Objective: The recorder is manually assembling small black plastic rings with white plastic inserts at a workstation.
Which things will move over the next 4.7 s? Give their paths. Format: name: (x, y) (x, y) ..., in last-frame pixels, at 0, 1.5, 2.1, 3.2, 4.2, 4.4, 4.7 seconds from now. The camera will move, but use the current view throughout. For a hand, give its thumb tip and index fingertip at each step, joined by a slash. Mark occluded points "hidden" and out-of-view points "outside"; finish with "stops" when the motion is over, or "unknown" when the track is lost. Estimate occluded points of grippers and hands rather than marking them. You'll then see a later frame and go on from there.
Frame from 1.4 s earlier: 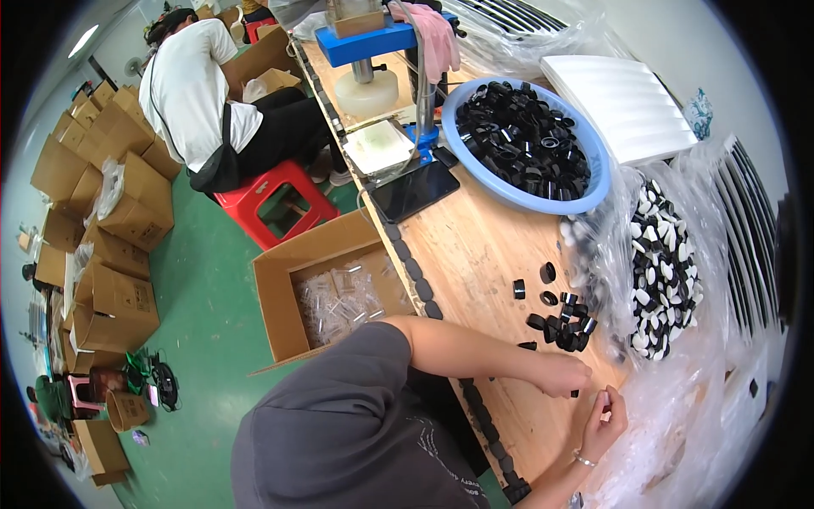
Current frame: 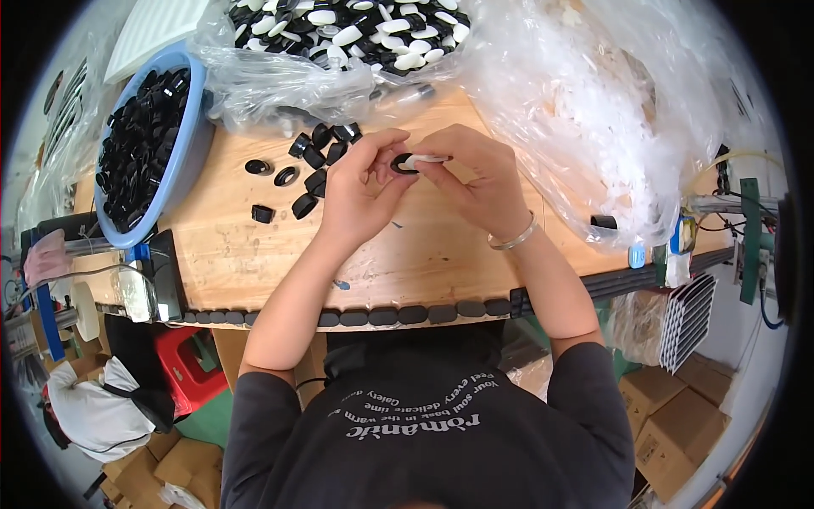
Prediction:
black oval plastic ring: (403, 163) (401, 158) (440, 133) (441, 131) (415, 153) (414, 159) (415, 164)
white plastic insert: (429, 159) (419, 158) (467, 131) (463, 125) (393, 159) (391, 163) (395, 166)
left hand: (410, 179)/(402, 135) (417, 171)/(409, 133) (423, 144)/(419, 142) (423, 141)/(417, 143) (399, 163)/(398, 157) (398, 170)/(399, 161) (390, 169)/(397, 156)
right hand: (424, 162)/(420, 150) (421, 167)/(413, 153) (452, 135)/(443, 123) (452, 136)/(457, 113) (424, 165)/(437, 143) (420, 173)/(428, 155) (422, 177)/(430, 162)

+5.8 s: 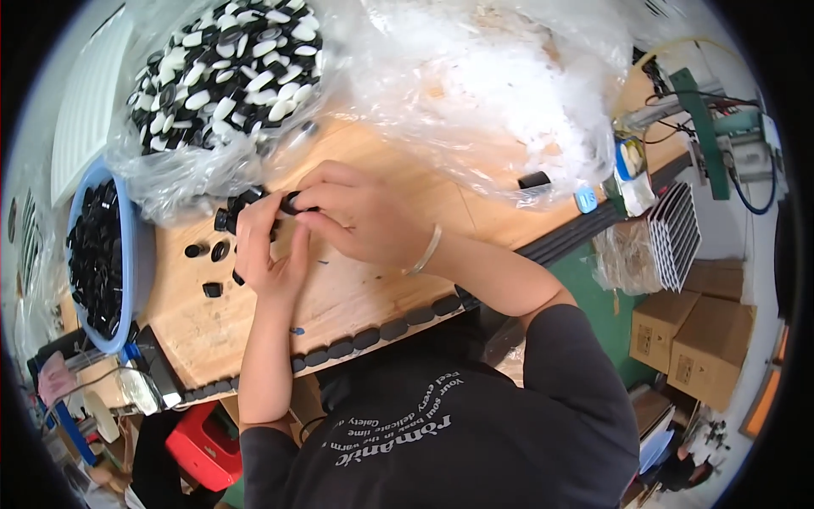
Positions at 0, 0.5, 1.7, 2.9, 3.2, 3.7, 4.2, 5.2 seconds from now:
black oval plastic ring: (291, 202) (296, 207) (328, 181) (307, 199) (305, 209) (291, 211) (297, 218) (307, 222)
translucent white plastic insert: hidden hidden hidden (330, 176) (309, 200) (297, 209) (295, 220) (307, 219)
left hand: (301, 218)/(279, 194) (306, 221)/(282, 196) (345, 195)/(316, 177) (321, 210)/(289, 188) (321, 218)/(288, 199) (307, 217)/(271, 199) (308, 227)/(276, 208) (321, 227)/(292, 205)
right hand: (308, 217)/(303, 207) (306, 227)/(304, 216) (553, 115)/(555, 102) (337, 178)/(342, 159) (316, 204)/(320, 198) (311, 210)/(311, 211) (307, 232)/(304, 232) (313, 224)/(298, 214)

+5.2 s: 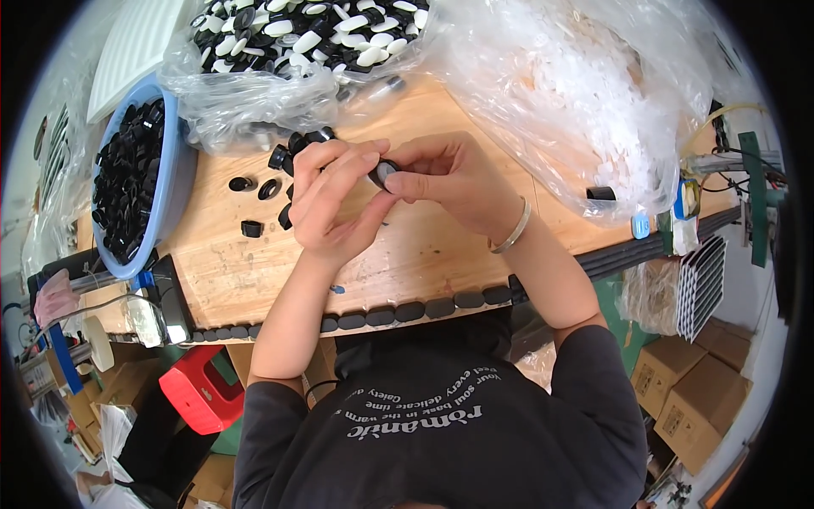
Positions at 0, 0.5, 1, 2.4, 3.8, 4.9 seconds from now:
black oval plastic ring: (384, 174) (380, 172) (382, 169) (378, 153) (383, 150) (396, 178)
white plastic insert: hidden hidden hidden hidden (398, 139) (383, 184)
left hand: (394, 185)/(376, 153) (394, 185)/(378, 149) (396, 185)/(376, 151) (378, 173)/(366, 138) (395, 165)/(371, 134) (395, 188)/(389, 155)
right hand: (392, 178)/(375, 165) (386, 178)/(376, 166) (381, 170)/(379, 162) (515, 49)/(519, 37) (401, 135)/(398, 132) (396, 171)/(391, 167)

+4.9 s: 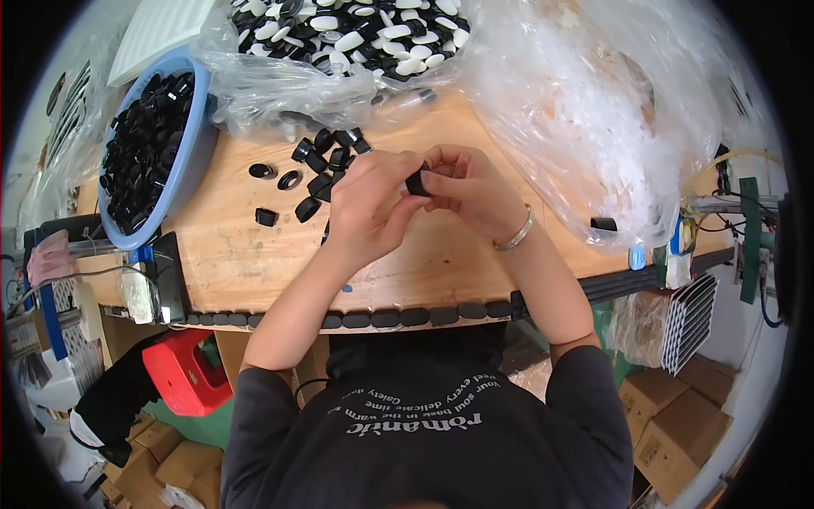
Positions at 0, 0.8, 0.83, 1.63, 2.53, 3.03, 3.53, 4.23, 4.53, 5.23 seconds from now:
black oval plastic ring: (418, 182) (450, 140) (448, 139) (466, 113) (481, 181) (484, 206) (479, 208) (494, 222) (467, 219) (370, 60)
white plastic insert: (406, 186) (431, 144) (432, 145) (451, 113) (468, 169) (469, 191) (466, 195) (481, 213) (449, 207) hidden
left hand: (416, 191)/(416, 159) (419, 150)/(418, 151) (419, 151)/(418, 150) (451, 128)/(444, 116) (469, 175)/(467, 166) (467, 200)/(461, 188) (465, 206)/(456, 199) (467, 205)/(461, 207) (436, 191)/(437, 193) (322, 213)/(306, 195)
right hand: (420, 175)/(414, 171) (446, 148)/(444, 121) (448, 149)/(445, 122) (472, 111)/(471, 99) (480, 185)/(481, 175) (482, 209)/(482, 205) (479, 216)/(481, 201) (488, 230)/(492, 213) (470, 229)/(472, 213) (377, 78)/(387, 45)

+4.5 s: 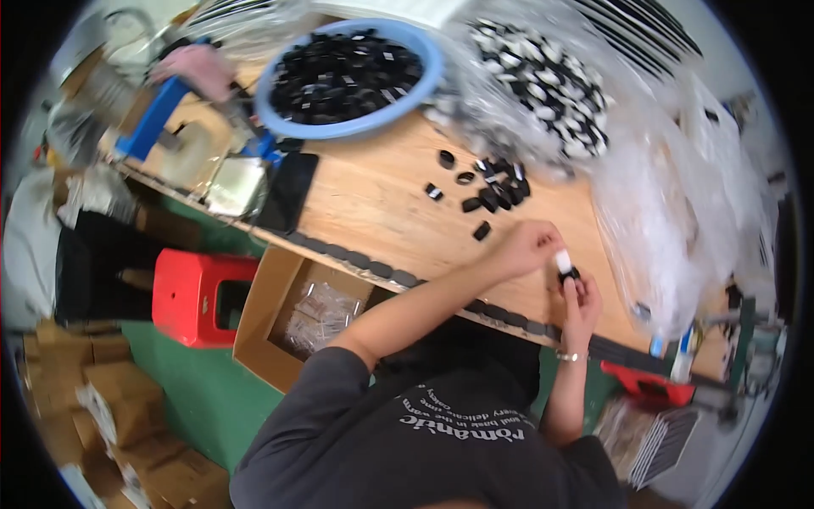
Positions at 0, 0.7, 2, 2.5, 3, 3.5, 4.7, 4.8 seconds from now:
black oval plastic ring: (568, 275) (576, 144) hidden hidden hidden hidden hidden hidden
black oval plastic ring: (471, 204) (474, 210) (551, 235) (550, 219) (547, 231) (559, 214) (545, 215) (547, 215)
left hand: (561, 246)/(559, 248) (483, 221)/(482, 201) (555, 248)/(561, 231) (547, 226)/(556, 212) (542, 240)/(551, 225) (556, 217)/(561, 203) (546, 226)/(555, 196) (547, 225)/(556, 195)
right hand: (570, 282)/(572, 272) (578, 157)/(583, 141) (597, 299)/(603, 270) (653, 234)/(653, 230) (663, 207)/(665, 197) (664, 199)/(665, 188) (555, 221)/(559, 212) (554, 222)/(557, 212)

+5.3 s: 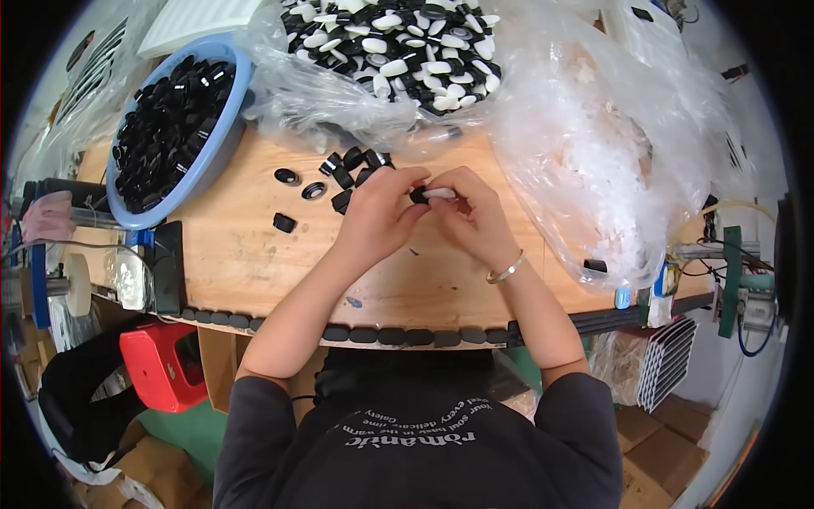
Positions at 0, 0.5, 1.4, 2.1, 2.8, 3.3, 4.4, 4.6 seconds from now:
black oval plastic ring: (418, 195) (420, 200) (433, 185) (442, 180) (434, 189) (433, 186) (435, 186) (430, 193)
white plastic insert: (440, 193) (437, 198) (451, 187) (434, 183) (418, 195) (415, 190) (419, 196) (413, 199)
left hand: (422, 206)/(422, 174) (421, 213)/(424, 181) (418, 194)/(417, 190) (427, 195)/(428, 193) (419, 199)/(417, 196) (420, 198)/(423, 190) (422, 203)/(424, 195) (416, 204)/(419, 195)
right hand: (438, 203)/(429, 193) (435, 206)/(432, 197) (432, 197)/(434, 175) (438, 195)/(463, 161) (435, 203)/(458, 173) (438, 203)/(447, 192) (436, 205)/(441, 190) (433, 207)/(440, 195)

